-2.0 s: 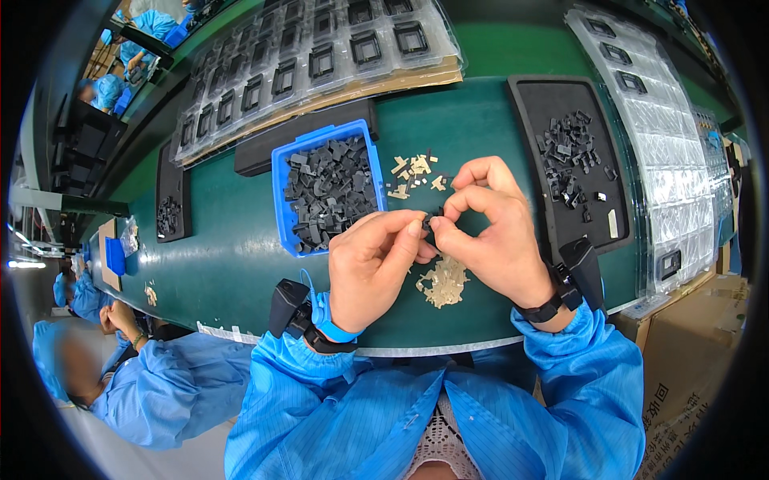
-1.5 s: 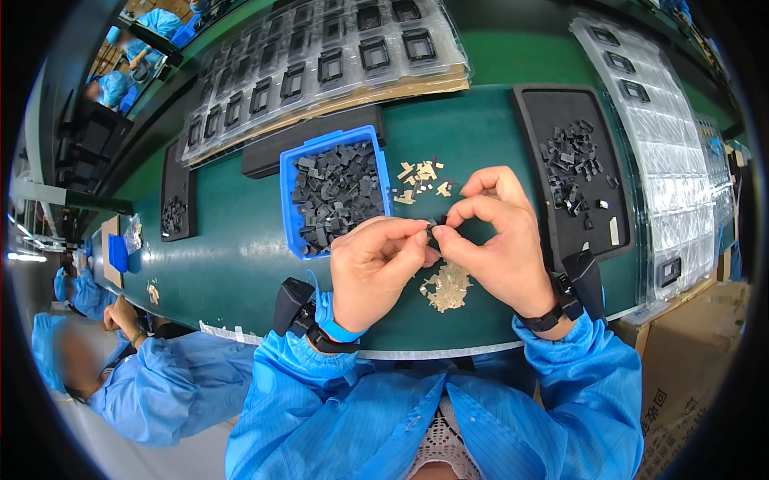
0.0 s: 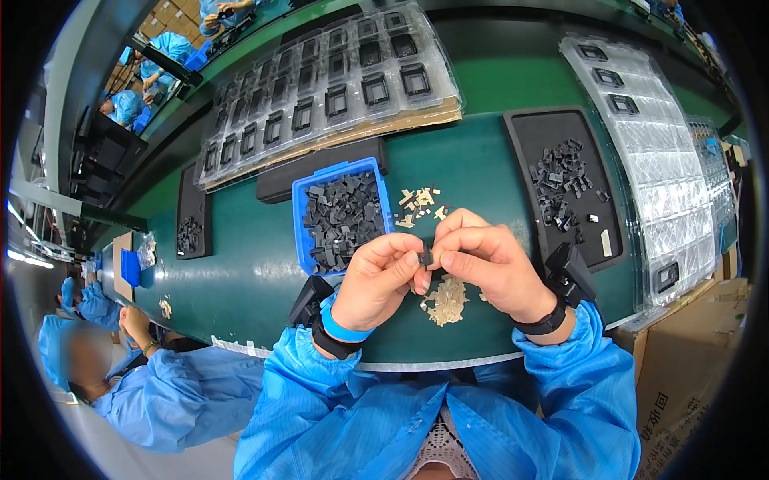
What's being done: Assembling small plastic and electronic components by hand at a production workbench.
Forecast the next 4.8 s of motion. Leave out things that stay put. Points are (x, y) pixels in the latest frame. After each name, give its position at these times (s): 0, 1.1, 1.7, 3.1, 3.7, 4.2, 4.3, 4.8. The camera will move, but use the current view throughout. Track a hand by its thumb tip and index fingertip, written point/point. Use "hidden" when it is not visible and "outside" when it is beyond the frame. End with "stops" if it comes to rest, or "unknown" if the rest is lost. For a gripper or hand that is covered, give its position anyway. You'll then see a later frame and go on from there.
small black plastic part: (425, 256) (426, 234) (436, 250) hidden hidden hidden hidden hidden
small flexible circuit sticker: (441, 212) (441, 212) (441, 212) (446, 209) (439, 254) stops
left hand: (409, 257)/(422, 244) (413, 254)/(424, 237) (418, 259)/(425, 246) (395, 238)/(392, 214) (421, 256)/(435, 269) (421, 254)/(431, 257) (422, 253)/(430, 255) (427, 260)/(426, 254)
right hand: (442, 260)/(434, 265) (430, 257)/(437, 251) (446, 248)/(439, 260) (453, 208)/(458, 199) (449, 261)/(440, 252) (455, 248)/(453, 235) (446, 252)/(447, 240) (445, 258)/(444, 246)

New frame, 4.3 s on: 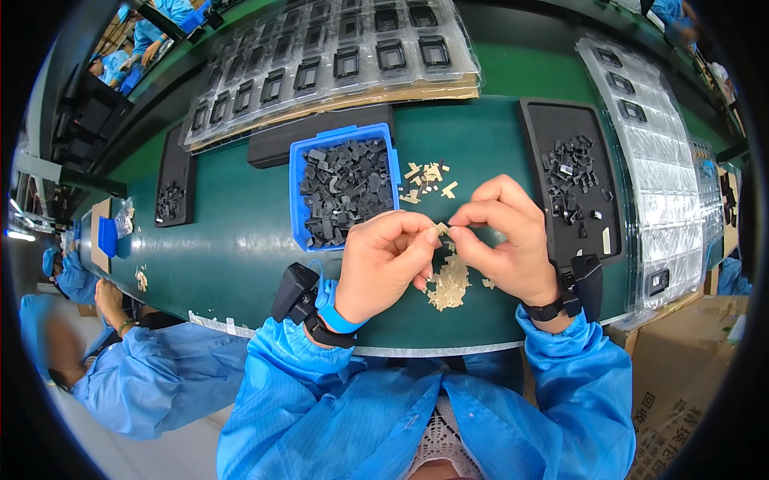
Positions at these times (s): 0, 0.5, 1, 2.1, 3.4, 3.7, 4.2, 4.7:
small flexible circuit sticker: (442, 229) (442, 232) (444, 239) hidden (454, 252) (471, 263) (469, 262) (460, 212)
left hand: (430, 233)/(438, 236) (433, 240)/(433, 234) (438, 252)/(435, 243) (441, 251)/(441, 245) (437, 238)/(443, 261) (455, 276)/(451, 260) (454, 273)/(447, 261) (452, 287)/(443, 282)
right hand: (456, 234)/(460, 221) (454, 240)/(455, 227) (455, 246)/(456, 240) (460, 249)/(461, 244) (458, 253)/(458, 240) (455, 255)/(465, 250) (453, 260)/(465, 252) (464, 212)/(473, 206)

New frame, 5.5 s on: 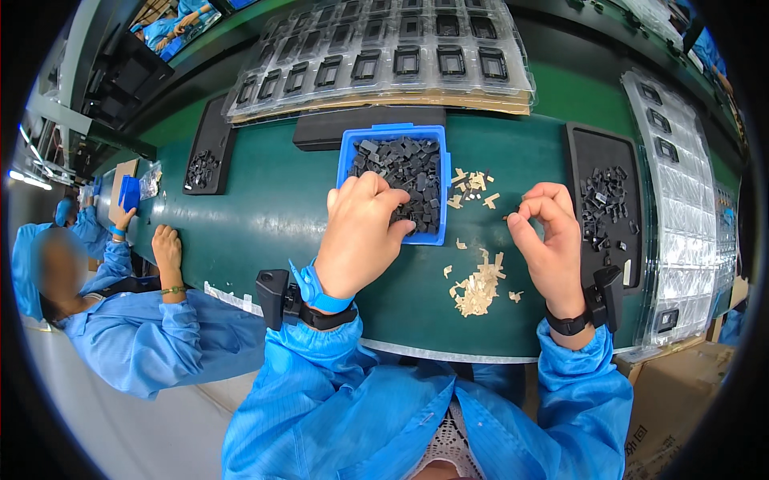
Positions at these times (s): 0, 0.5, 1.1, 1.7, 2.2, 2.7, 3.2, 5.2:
small flexible circuit sticker: (506, 217) (504, 220) (506, 216) (508, 209) (512, 212) (490, 235) stops
small black plastic part: hidden (408, 185) (481, 233) stops
left hand: (404, 223)/(405, 204) (406, 191)/(406, 186) (472, 247)/(483, 222) (464, 237)/(470, 227) (466, 247)/(474, 230) (460, 240)/(467, 227) (465, 247)/(470, 233) (461, 242)/(469, 231)
right hand: (511, 220)/(520, 221) (508, 223)/(518, 223) (491, 243)/(506, 218) (485, 253)/(507, 209) (494, 249)/(511, 212) (494, 245)/(500, 240) stops

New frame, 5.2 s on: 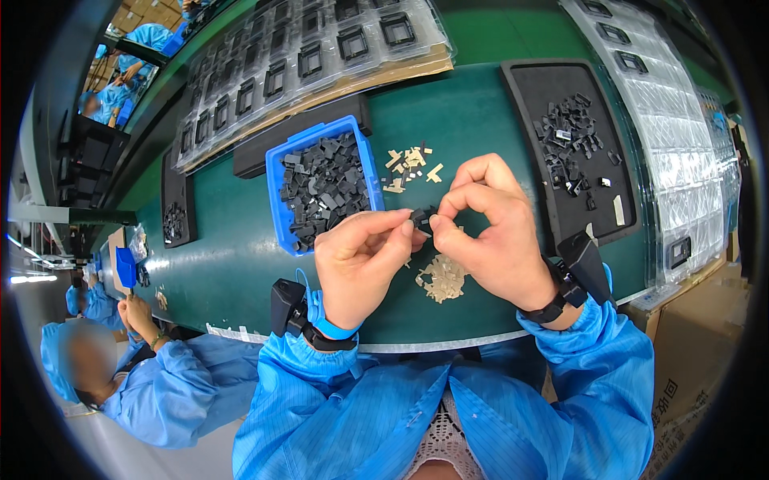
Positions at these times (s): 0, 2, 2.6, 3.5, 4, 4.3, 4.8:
left hand: (406, 229)/(411, 215) (407, 235)/(412, 221) (409, 231)/(412, 221) (406, 229)/(417, 213) (401, 230)/(412, 213) (416, 240)/(425, 222) (410, 235)/(418, 219)
right hand: (441, 226)/(450, 220) (440, 225)/(450, 221) (433, 226)/(446, 214) (430, 230)/(426, 240) (433, 229)/(428, 235) (431, 225)/(432, 229) (425, 233)/(431, 227)

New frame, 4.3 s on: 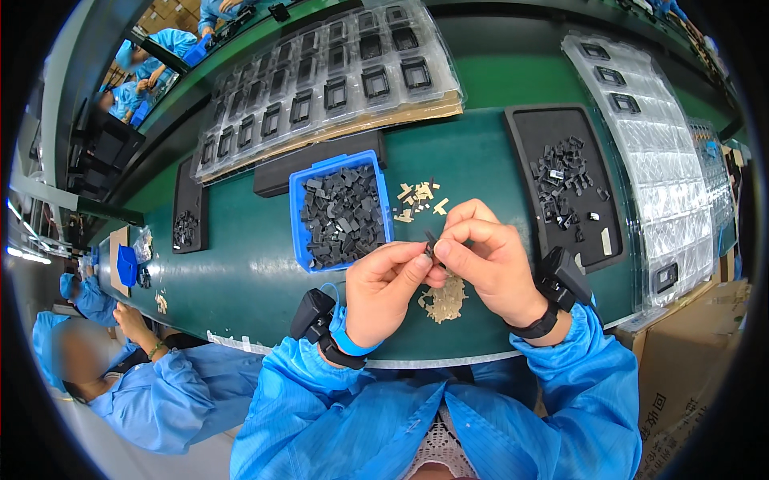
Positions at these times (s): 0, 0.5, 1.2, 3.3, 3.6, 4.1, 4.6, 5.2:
small flexible circuit sticker: hidden hidden hidden hidden (429, 192) (433, 222) (424, 234) (432, 255)
left hand: (423, 264)/(432, 248) (418, 259)/(426, 245) (422, 268)/(416, 234) (419, 241)/(415, 217) (397, 236)/(391, 213) (428, 250)/(429, 230) (416, 244)/(425, 243) (429, 264)/(426, 259)
right hand: (438, 250)/(438, 254) (432, 257)/(437, 252) (433, 249)/(437, 256) (440, 201)/(446, 188) (438, 192)/(437, 183) (448, 218)/(441, 215) (440, 234)/(433, 231) (444, 253)/(443, 251)

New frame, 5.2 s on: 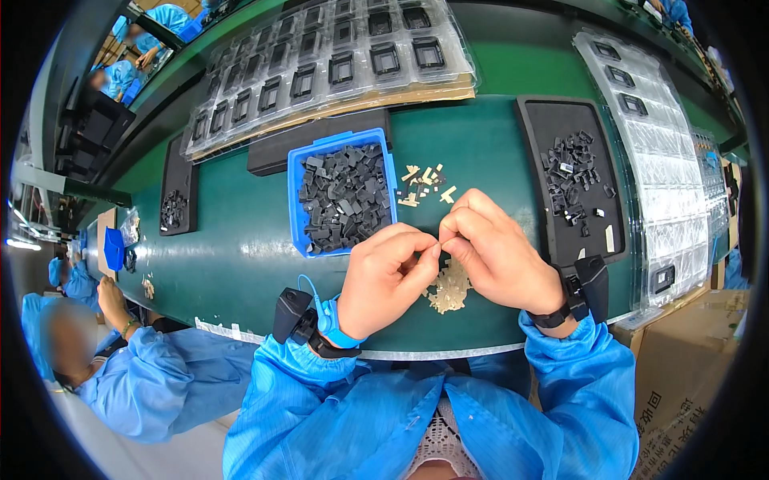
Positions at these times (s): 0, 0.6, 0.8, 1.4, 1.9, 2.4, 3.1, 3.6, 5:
small flexible circuit sticker: (439, 244) (436, 231) (436, 233) (437, 237) (444, 254) (461, 260) (460, 263) (463, 245) (462, 190)
left hand: (435, 253)/(432, 247) (432, 244)/(432, 238) (432, 247)/(432, 238) (422, 234)/(428, 244) (428, 242)/(440, 261) (434, 246)/(441, 247) (449, 270)/(442, 260) (442, 268)/(433, 259) (385, 210)/(390, 202)
right hand: (451, 242)/(451, 240) (445, 241)/(447, 232) (447, 240)/(450, 237) (469, 259)/(471, 256) (460, 252)/(455, 240) (450, 253)/(458, 244) (447, 259)/(456, 253) (458, 243)/(468, 238) (452, 222)/(464, 192)

